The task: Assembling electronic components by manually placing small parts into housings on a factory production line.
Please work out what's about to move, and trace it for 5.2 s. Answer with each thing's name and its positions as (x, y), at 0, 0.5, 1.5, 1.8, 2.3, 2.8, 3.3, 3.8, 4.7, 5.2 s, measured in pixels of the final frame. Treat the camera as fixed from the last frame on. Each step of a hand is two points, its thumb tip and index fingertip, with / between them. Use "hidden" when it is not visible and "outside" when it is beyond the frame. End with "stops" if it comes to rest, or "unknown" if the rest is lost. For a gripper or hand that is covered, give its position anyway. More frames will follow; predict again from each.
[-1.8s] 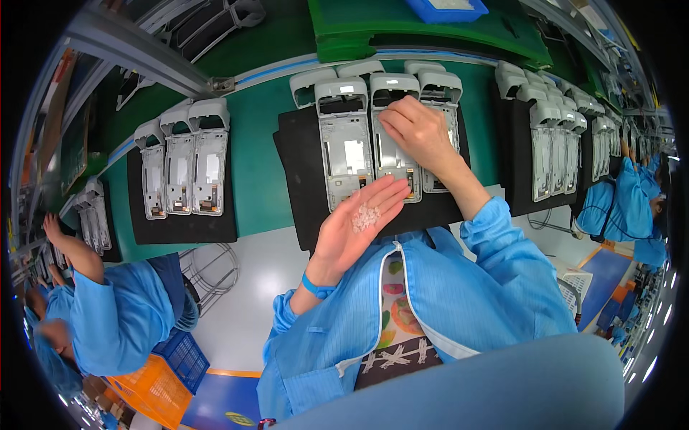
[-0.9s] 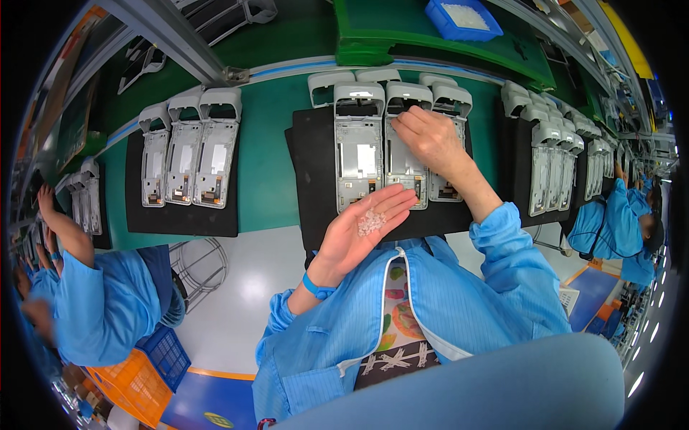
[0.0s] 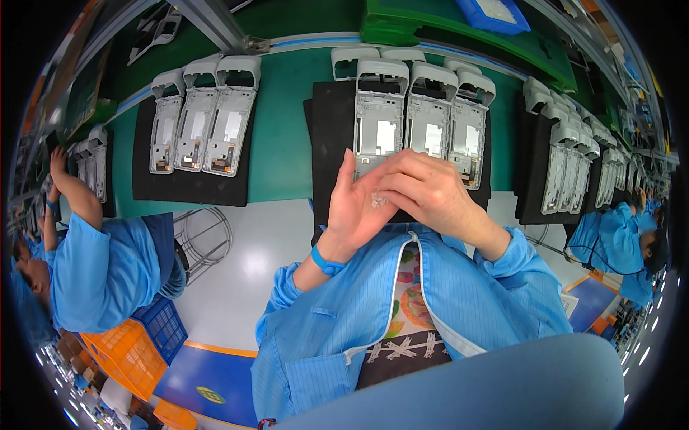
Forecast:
handful of small clear plastic parts: (378, 200) (377, 198) (322, 194) (318, 194) (280, 189) (292, 191) (315, 187) (301, 167) (307, 142) (292, 174)
black foam tray with three gray housings: (409, 144) (409, 144) (409, 144) (409, 144) (410, 144) (405, 140) (407, 135) (405, 128) (408, 104) (397, 125)
left hand: (349, 151)/(412, 154) (339, 153)/(404, 141) (307, 172)/(337, 147) (298, 173)/(331, 147) (271, 170)/(286, 148) (288, 166)/(304, 146) (297, 169)/(308, 150) (286, 150)/(298, 133) (286, 128)/(299, 112) (276, 157)/(286, 139)
right hand: (390, 195)/(390, 188) (385, 189)/(385, 182) (378, 108)/(376, 103) (384, 121)/(376, 106) (481, 158)/(496, 137) (484, 148)/(490, 130) (487, 127)/(487, 110) (486, 125)/(489, 109) (482, 104)/(483, 87) (475, 116)/(477, 98)

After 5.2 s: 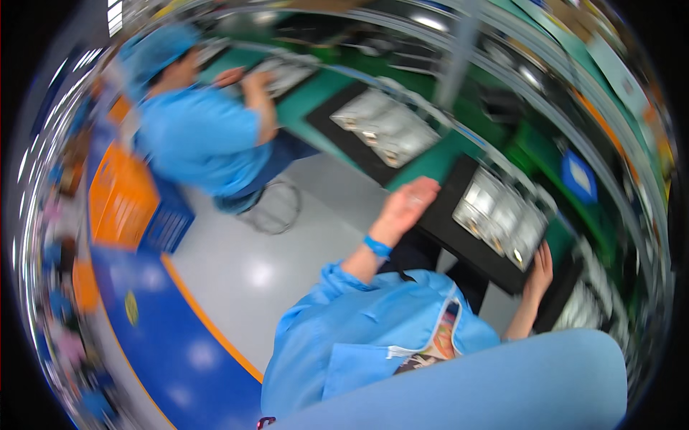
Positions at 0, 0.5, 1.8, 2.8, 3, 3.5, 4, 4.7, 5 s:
handful of small clear plastic parts: (415, 201) (405, 198) (504, 256) (518, 288) (513, 290) (517, 291) (514, 284) (433, 201) (326, 173)
black foam tray with three gray housings: (490, 224) (485, 227) (553, 309) (554, 321) (550, 319) (555, 325) (551, 323) (516, 235) (432, 182)
left hand: (417, 182)/(428, 178) (413, 181)/(423, 179) (520, 241)/(528, 249) (535, 282)/(536, 292) (529, 283)/(531, 293) (534, 285)/(536, 296) (531, 275)/(535, 287) (436, 181)/(452, 180) (330, 154)/(341, 147)
right hand: (538, 253)/(544, 242) (528, 257)/(541, 247) (574, 353)/(586, 343) (577, 354)/(586, 345) (573, 352)/(583, 344) (578, 356)/(589, 348) (576, 356)/(586, 347) (570, 271)/(579, 258) (494, 208)/(507, 194)

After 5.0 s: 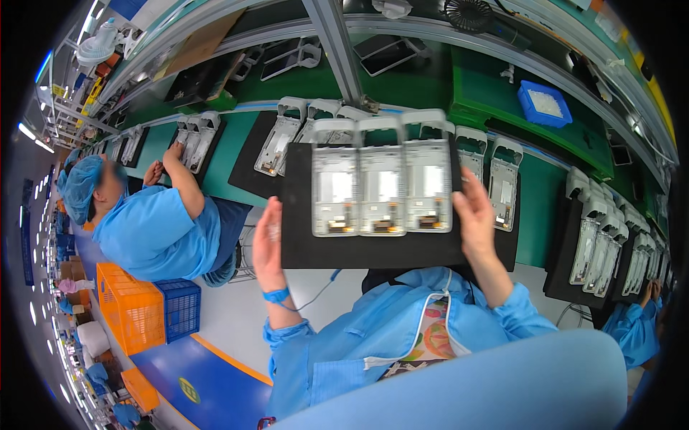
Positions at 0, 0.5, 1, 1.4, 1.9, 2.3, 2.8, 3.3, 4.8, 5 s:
handful of small clear plastic parts: (272, 233) (253, 229) (235, 224) (402, 203) (429, 198) (426, 199) (419, 208) (420, 205) (408, 205) (407, 207)
black foam tray with three gray housings: (375, 197) (316, 183) (322, 178) stops
left hand: (266, 214)/(273, 200) (235, 198)/(241, 183) (226, 210)/(228, 193) (387, 177)/(415, 168) (405, 161)/(451, 168) (400, 162)/(450, 171) (406, 163)/(455, 175) (425, 181)/(441, 185) (411, 187)/(429, 186) (409, 188)/(431, 188)
right hand: (455, 195)/(465, 169) (384, 191)/(396, 166) (413, 247)/(398, 246) (461, 311)/(456, 306) (456, 192)/(455, 184) (443, 190)/(442, 182) (430, 203)/(428, 194) (439, 189)/(439, 183) (432, 151)/(433, 149) (433, 155)/(432, 150)

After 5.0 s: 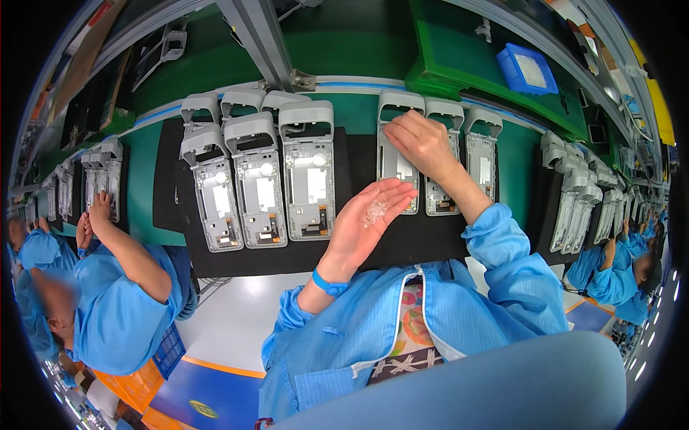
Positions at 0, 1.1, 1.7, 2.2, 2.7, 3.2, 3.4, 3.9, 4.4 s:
handful of small clear plastic parts: (376, 212) (372, 209) (381, 212) (387, 215) (383, 216) (380, 217) (385, 216) (392, 206) (394, 198)
left hand: (375, 188)/(400, 181) (338, 170)/(401, 164) (353, 175)/(413, 172) (379, 188)/(409, 180) unknown
right hand: (394, 134)/(393, 130) (389, 217)/(385, 209) (392, 230)/(385, 219) (439, 143)/(442, 140) (436, 143)/(435, 138) (440, 144)/(435, 136) (423, 188)/(421, 178) (396, 236)/(395, 229) (397, 225)/(398, 217)

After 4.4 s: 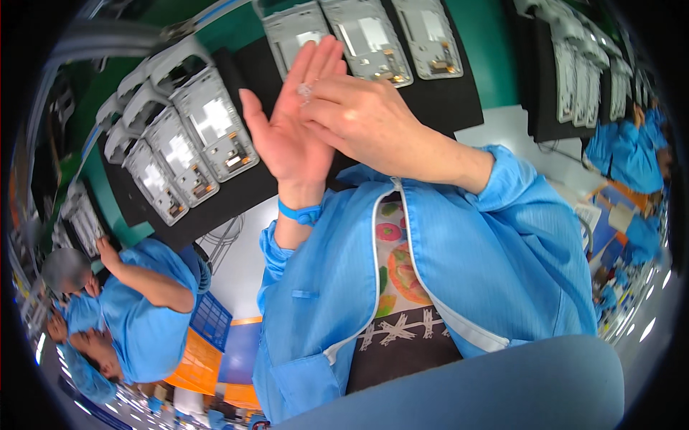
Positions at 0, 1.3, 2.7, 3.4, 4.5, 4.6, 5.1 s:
handful of small clear plastic parts: (306, 92) (321, 104) (164, 237) (214, 223) (223, 220) (222, 224) (228, 219)
black foam tray with three gray housings: (181, 161) (181, 161) (194, 154) (310, 102) (365, 54) stops
black foam tray with three gray housings: (124, 188) (124, 188) (124, 188) (124, 188) (157, 150) (151, 151) (216, 156)
left hand: (240, 90)/(316, 43) (298, 87)/(333, 62) (150, 225)/(146, 208) (208, 203)/(203, 176) (206, 217)/(208, 196) (204, 217)/(203, 196) (194, 231)/(189, 220)
right hand: (323, 122)/(317, 112) (404, 2)/outside (283, 100)/(272, 71) (432, 74)/(427, 42) (196, 139)/(201, 130) (193, 144)/(195, 128) (288, 150)/(290, 128)

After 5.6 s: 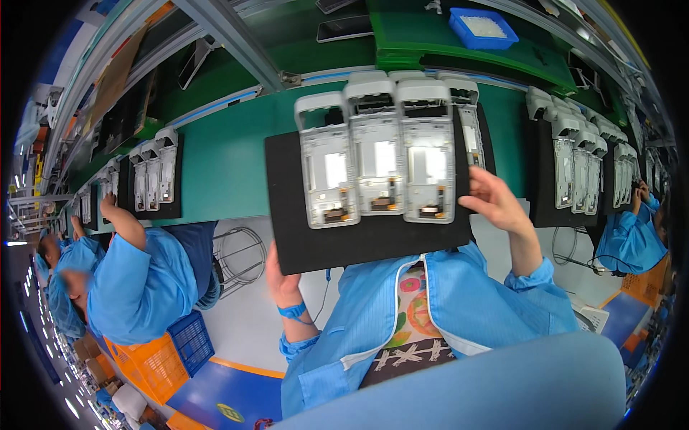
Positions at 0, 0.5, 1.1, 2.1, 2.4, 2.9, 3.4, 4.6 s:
handful of small clear plastic parts: (280, 239) (294, 232) (426, 189) (411, 192) (404, 191) (379, 198) hidden (381, 186)
black foam tray with three gray housings: (371, 183) (424, 160) stops
left hand: (273, 244)/(282, 230) (284, 216)/(295, 196) (404, 154)/(448, 159) (385, 156)/(435, 164) (377, 155)/(428, 160) (363, 169)/(402, 166) unknown
right hand: (462, 203)/(457, 177) (506, 170)/(508, 149) (462, 187)/(461, 177) (439, 187)/(432, 179) (432, 187)/(424, 178) (396, 141)/(397, 136) (395, 137)/(385, 127) (406, 191)/(404, 183)

